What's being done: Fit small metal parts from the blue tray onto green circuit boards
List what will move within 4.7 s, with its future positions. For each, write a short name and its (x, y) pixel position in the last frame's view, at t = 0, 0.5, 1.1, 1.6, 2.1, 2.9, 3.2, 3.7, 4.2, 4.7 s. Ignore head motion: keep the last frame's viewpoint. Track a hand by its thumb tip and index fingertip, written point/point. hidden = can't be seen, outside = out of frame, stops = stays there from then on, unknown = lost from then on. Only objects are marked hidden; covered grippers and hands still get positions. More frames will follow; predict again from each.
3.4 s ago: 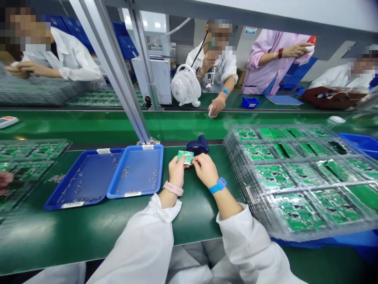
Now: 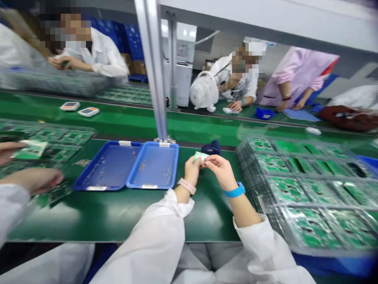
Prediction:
green circuit board: hidden (202, 159) (202, 159) (200, 158) (199, 158) (200, 159) (201, 159) (206, 158) (281, 240) (354, 193)
small metal part: (204, 161) (212, 162) (210, 163) (208, 164) hidden hidden hidden hidden hidden hidden
right hand: (204, 162)/(204, 160) (214, 163)/(213, 162) (210, 164)/(209, 164) (210, 165)/(208, 165) (209, 165)/(206, 166) (208, 164)/(207, 171) (208, 164)/(206, 172) (213, 162)/(213, 169) (309, 251)/(301, 242) (375, 192)/(373, 194)

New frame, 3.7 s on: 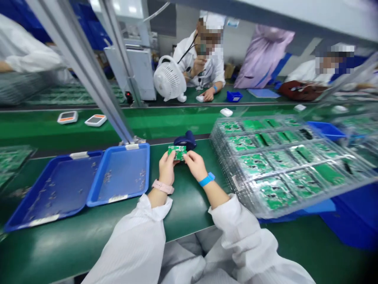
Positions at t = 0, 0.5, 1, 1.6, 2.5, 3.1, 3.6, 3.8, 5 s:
green circuit board: (177, 152) (244, 218) (304, 155) (293, 151) hidden hidden hidden hidden hidden
green circuit board: (264, 140) (264, 140) (264, 140) (264, 140) (264, 137) (246, 180) (183, 158) (183, 158) hidden
right hand: (185, 154)/(187, 162) (267, 220)/(259, 215) (317, 150)/(316, 152) (302, 145)/(297, 145) (266, 139)/(271, 139) (264, 183)/(256, 177) (187, 157)/(184, 157) (189, 156)/(187, 154) (138, 177)/(141, 175)

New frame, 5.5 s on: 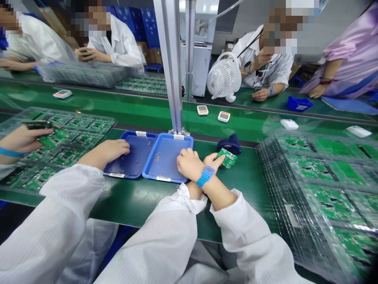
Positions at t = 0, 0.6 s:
left hand: (127, 148)/(127, 154) (136, 160)/(134, 165)
right hand: (181, 164)/(178, 164) (184, 155)/(180, 154)

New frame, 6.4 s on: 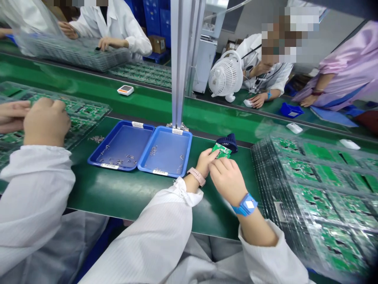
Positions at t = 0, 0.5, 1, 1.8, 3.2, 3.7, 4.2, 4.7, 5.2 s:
right hand: (212, 168)/(210, 169) (211, 167)/(209, 165) (252, 183)/(228, 178) (219, 168)/(216, 167) (230, 158)/(227, 161) (231, 159)/(230, 162) stops

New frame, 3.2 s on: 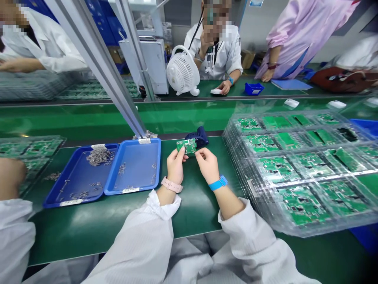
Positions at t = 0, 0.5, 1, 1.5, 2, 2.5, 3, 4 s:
green circuit board: (187, 146) (188, 148) (188, 148) (190, 148) stops
left hand: (185, 148)/(184, 153) (190, 151)/(187, 147) (189, 150)/(186, 147) (192, 152)/(188, 146) (193, 154)/(192, 151) (194, 155)/(195, 153) (190, 152)/(190, 149) (192, 154)/(193, 151)

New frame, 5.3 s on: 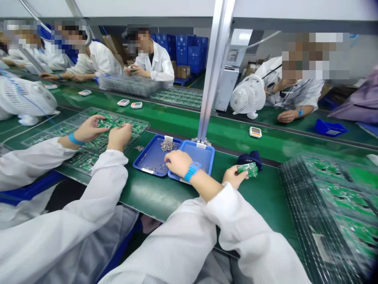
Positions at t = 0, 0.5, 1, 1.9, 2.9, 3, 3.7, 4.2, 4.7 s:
right hand: (168, 164)/(165, 164) (169, 162)/(168, 163) (250, 174)/(251, 174) (249, 181)/(245, 179) (262, 178)/(255, 174) (261, 178)/(254, 174) (259, 177)/(250, 175) (259, 179)/(251, 176) (258, 178)/(251, 178)

